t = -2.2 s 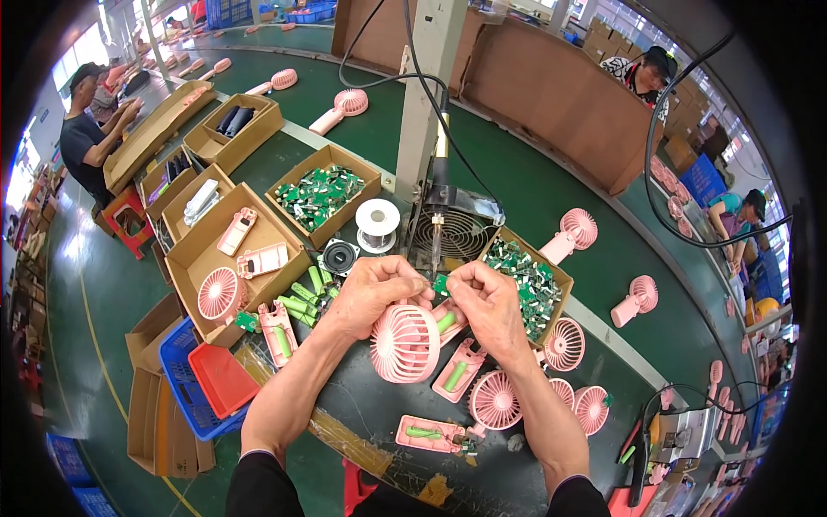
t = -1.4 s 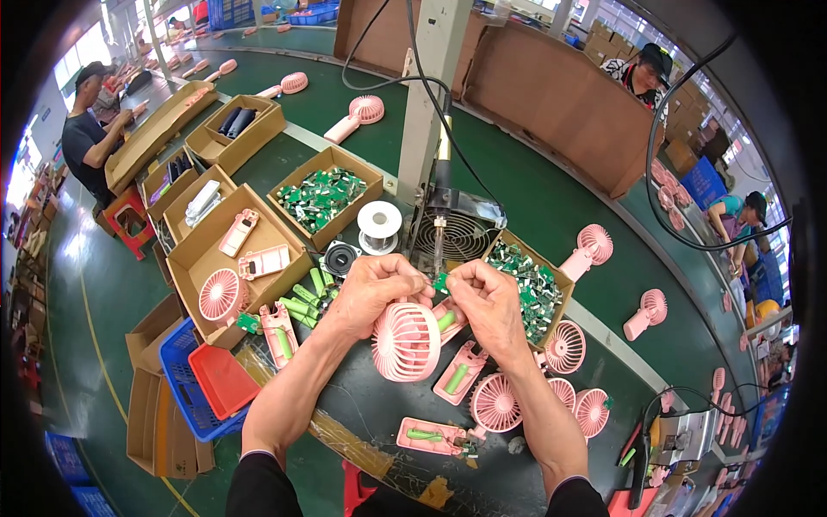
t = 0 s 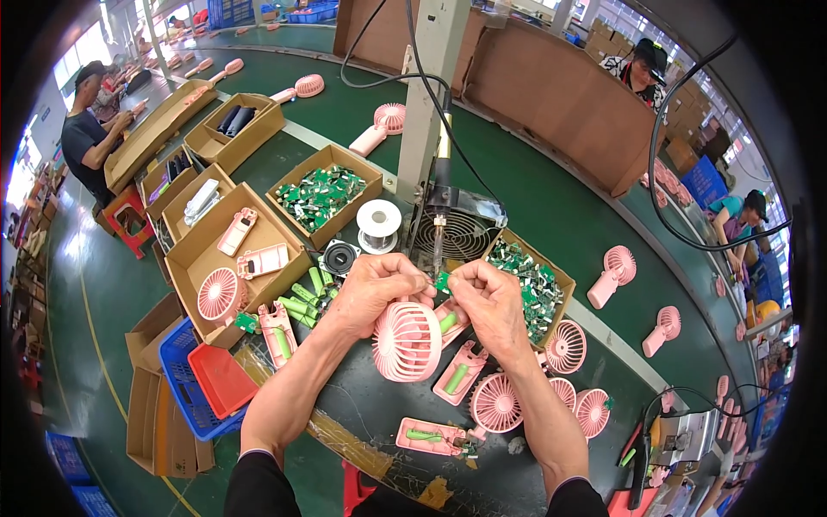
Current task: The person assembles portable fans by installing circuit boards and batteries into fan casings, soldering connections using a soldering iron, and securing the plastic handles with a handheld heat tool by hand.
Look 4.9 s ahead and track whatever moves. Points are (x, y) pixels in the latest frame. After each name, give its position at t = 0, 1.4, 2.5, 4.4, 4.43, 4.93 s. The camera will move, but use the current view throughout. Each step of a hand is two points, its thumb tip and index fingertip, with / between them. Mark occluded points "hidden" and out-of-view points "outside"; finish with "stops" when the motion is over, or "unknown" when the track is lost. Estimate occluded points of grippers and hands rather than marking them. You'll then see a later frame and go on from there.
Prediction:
pink round fan head: (407, 341) (418, 345) (414, 349) (421, 346) stops

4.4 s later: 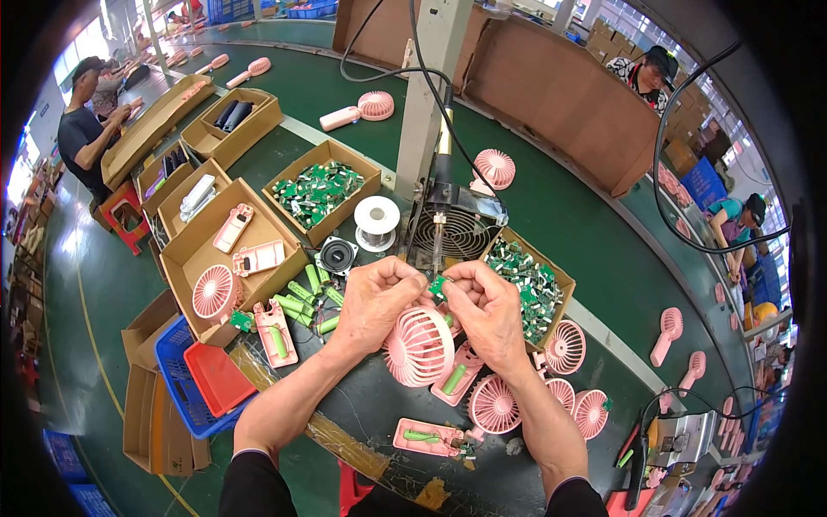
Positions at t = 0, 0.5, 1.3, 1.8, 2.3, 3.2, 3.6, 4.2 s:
pink round fan head: (419, 346) (420, 347) (421, 347) (421, 349) (420, 347) (432, 448) (485, 497) (541, 503)
small green circuit board: (438, 286) (438, 285) (438, 285) (441, 290) (445, 291) (485, 388) (545, 458) (570, 499)
pink handle shell with green battery: (448, 321) (450, 320) (450, 319) (453, 323) (468, 360) (496, 433) (544, 497) outside
left hand: (419, 282)/(422, 287) (419, 279)/(423, 285) (422, 281)/(423, 286) (424, 285)/(425, 290) (423, 284)/(424, 287) (462, 380)/(459, 386) (534, 447)/(530, 452) (580, 493)/(578, 486)
right hand: (447, 292)/(447, 280) (447, 291)/(447, 279) (447, 290)/(447, 279) (449, 294)/(448, 284) (441, 306)/(446, 283) (488, 406)/(484, 393) (550, 470)/(542, 466) (568, 512)/(565, 501)

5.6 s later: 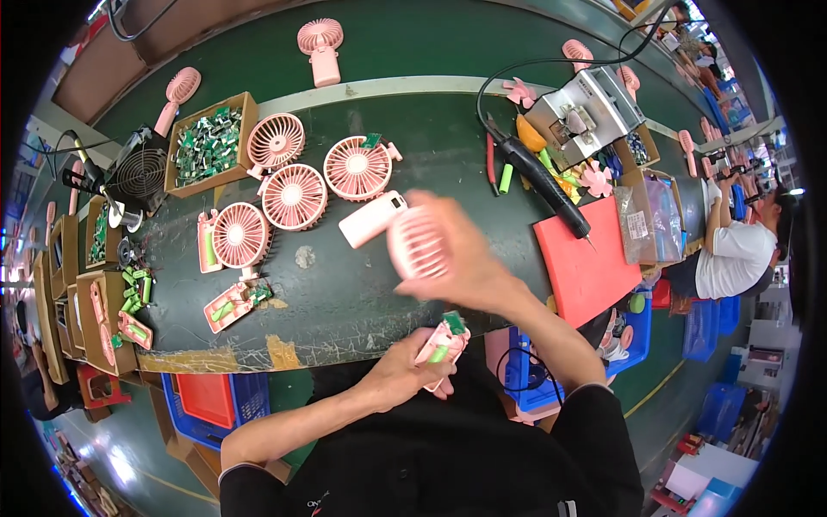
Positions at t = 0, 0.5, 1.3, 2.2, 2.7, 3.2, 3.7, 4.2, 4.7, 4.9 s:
pink round fan head: (419, 246) (482, 259) (440, 249) (416, 254) stops
small green circuit board: (455, 322) (489, 326) (467, 309) (442, 311) (432, 319) (423, 330) (421, 338) (412, 343) stops
pink handle shell with green battery: (441, 350) (435, 326) (421, 338) (415, 337) (408, 336) (411, 344) (406, 348) (399, 350) stops
left hand: (453, 366)/(451, 346) (443, 301)/(451, 304) (428, 295)/(441, 307) (416, 300)/(422, 307) (415, 301)/(417, 308) (411, 307)/(419, 313) (405, 312)/(418, 313) (405, 305)/(416, 312) (402, 313)/(415, 315) (405, 305)/(417, 312)
right hand: (414, 290)/(419, 199) (525, 254)/(475, 194) (467, 244)/(436, 202) (450, 323)/(452, 294) (447, 333)/(428, 306) (440, 336)/(413, 317) (442, 338)/(413, 330) (432, 343)/(425, 335) (434, 351)/(417, 341) (433, 344)/(416, 338)

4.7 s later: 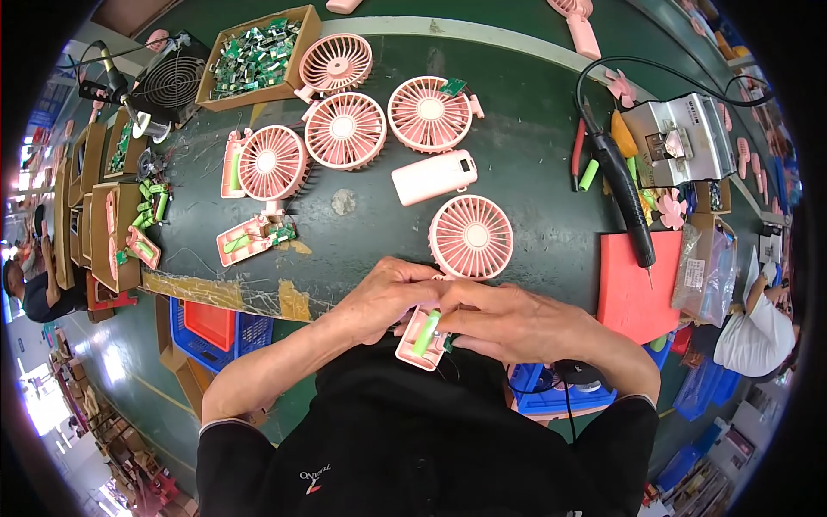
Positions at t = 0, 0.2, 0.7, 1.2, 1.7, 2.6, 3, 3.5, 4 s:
small green circuit board: (447, 341) (445, 334) (465, 303) (474, 301) (479, 292) (473, 301) (472, 298) stops
pink handle shell with green battery: (425, 333) (426, 332) (440, 335) (446, 334) (452, 333) stops
left hand: (441, 291)/(454, 295) (448, 283)/(457, 292) (459, 291)/(467, 299) (462, 288)/(470, 300) (460, 292)/(474, 301) (462, 316)/(478, 300) (459, 318)/(476, 300) (454, 314)/(475, 307) (460, 291)/(473, 303)
right hand: (465, 346)/(451, 331) (467, 338)/(450, 327) (478, 313)/(477, 297) (485, 312)/(485, 299) (490, 309)/(487, 296) (475, 316)/(475, 308) (474, 315)/(474, 306) (477, 315)/(472, 305) (482, 309)/(479, 298)

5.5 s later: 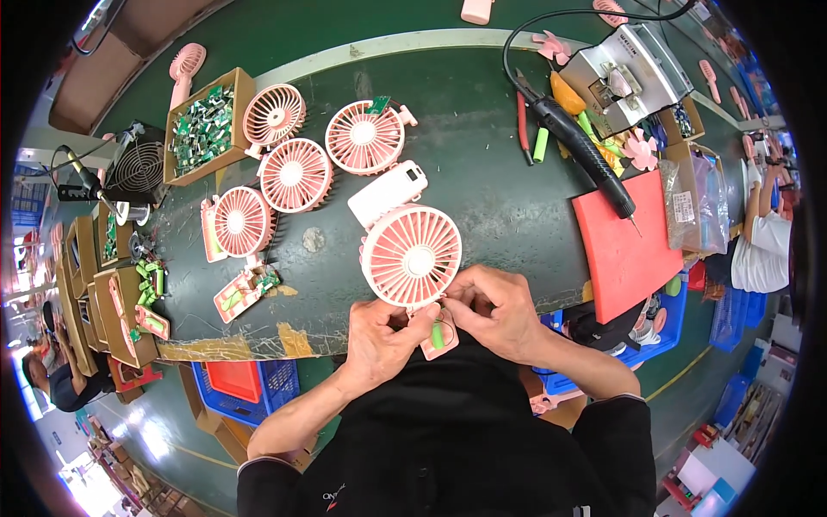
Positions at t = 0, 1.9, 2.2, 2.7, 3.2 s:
pink round fan head: (411, 256) (368, 261) (370, 263) (373, 262) (370, 278)
pink handle shell with green battery: (437, 333) (427, 329) (428, 329) (427, 330) (410, 346)
left hand: (434, 310)/(432, 306) (407, 308)/(412, 292) (408, 311)/(413, 293) (409, 309)/(413, 293) (399, 324)/(401, 317)
right hand: (448, 303)/(453, 294) (432, 307)/(439, 303) (436, 305)/(438, 302) (431, 309)/(436, 302) (411, 328)/(406, 314)

